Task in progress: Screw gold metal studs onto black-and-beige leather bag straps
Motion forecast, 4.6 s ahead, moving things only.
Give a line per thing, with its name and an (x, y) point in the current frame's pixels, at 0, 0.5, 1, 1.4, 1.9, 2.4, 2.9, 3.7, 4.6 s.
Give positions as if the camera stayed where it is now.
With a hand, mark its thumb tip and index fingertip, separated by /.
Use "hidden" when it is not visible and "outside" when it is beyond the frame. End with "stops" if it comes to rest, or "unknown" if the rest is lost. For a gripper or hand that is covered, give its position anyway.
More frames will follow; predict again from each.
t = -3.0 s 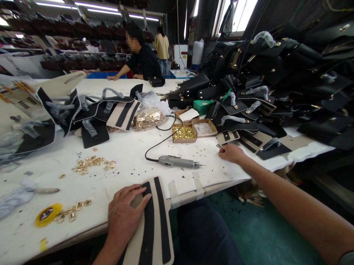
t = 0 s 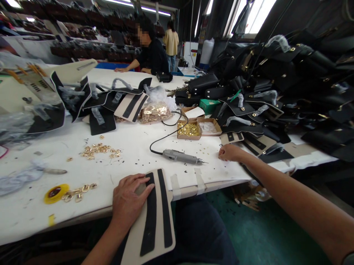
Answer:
right hand: (222, 159)/(221, 159) (218, 156)/(215, 154) (210, 153)/(208, 155) (210, 153)/(209, 153) (221, 145)/(219, 147) (224, 154)/(223, 154) (226, 155)/(224, 156) (206, 148)/(205, 150) (205, 148)/(205, 150)

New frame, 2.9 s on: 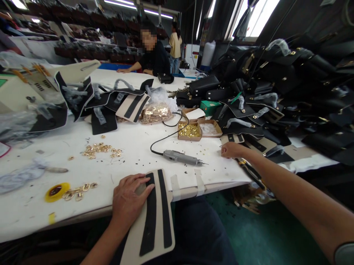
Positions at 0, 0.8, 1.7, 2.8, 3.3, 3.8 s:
black-and-beige striped leather bag panel: (150, 216) (151, 217) (151, 217) (150, 203) stops
right hand: (226, 157)/(225, 157) (206, 149)/(205, 151) stops

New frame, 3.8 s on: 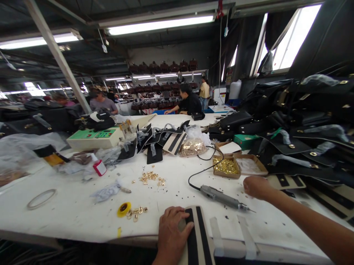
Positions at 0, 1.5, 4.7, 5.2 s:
black-and-beige striped leather bag panel: (192, 243) (197, 259) outside outside
grey electric screwdriver: (222, 198) (222, 198) (213, 188) (199, 185)
right hand: (249, 188)/(248, 190) (249, 187)/(251, 191) (217, 195)/(219, 192) (186, 190)/(192, 195)

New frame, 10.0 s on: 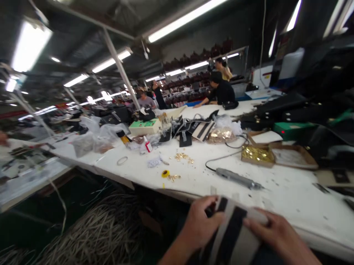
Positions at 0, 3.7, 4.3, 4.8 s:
black-and-beige striped leather bag panel: (231, 234) (194, 241) (207, 225) (206, 237)
gold metal stud fitting: hidden hidden (210, 213) (209, 224)
left hand: (227, 218)/(223, 204) (191, 232)/(194, 231) (196, 222)/(203, 215) (200, 232)/(205, 227)

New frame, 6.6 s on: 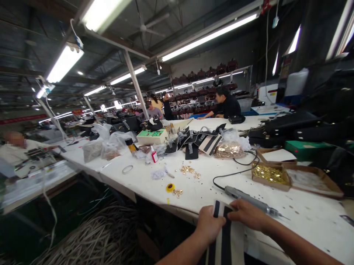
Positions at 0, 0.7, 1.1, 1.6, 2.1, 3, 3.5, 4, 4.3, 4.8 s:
black-and-beige striped leather bag panel: (227, 241) (229, 236) (228, 236) (225, 236) (225, 242) (227, 244) (230, 235) (229, 249) (232, 257) (231, 255)
left hand: (224, 222)/(225, 219) (227, 229)/(225, 211) (228, 224)/(226, 214) (226, 220)/(227, 213) (226, 218)/(228, 212) (226, 213)/(227, 209) (226, 219)/(227, 212) (227, 218)/(227, 212) stops
right hand: (232, 218)/(234, 221) (229, 215)/(230, 215) (229, 214)/(229, 214) (230, 214)/(231, 214) (234, 214)/(232, 204) (313, 217)/(310, 216) unknown

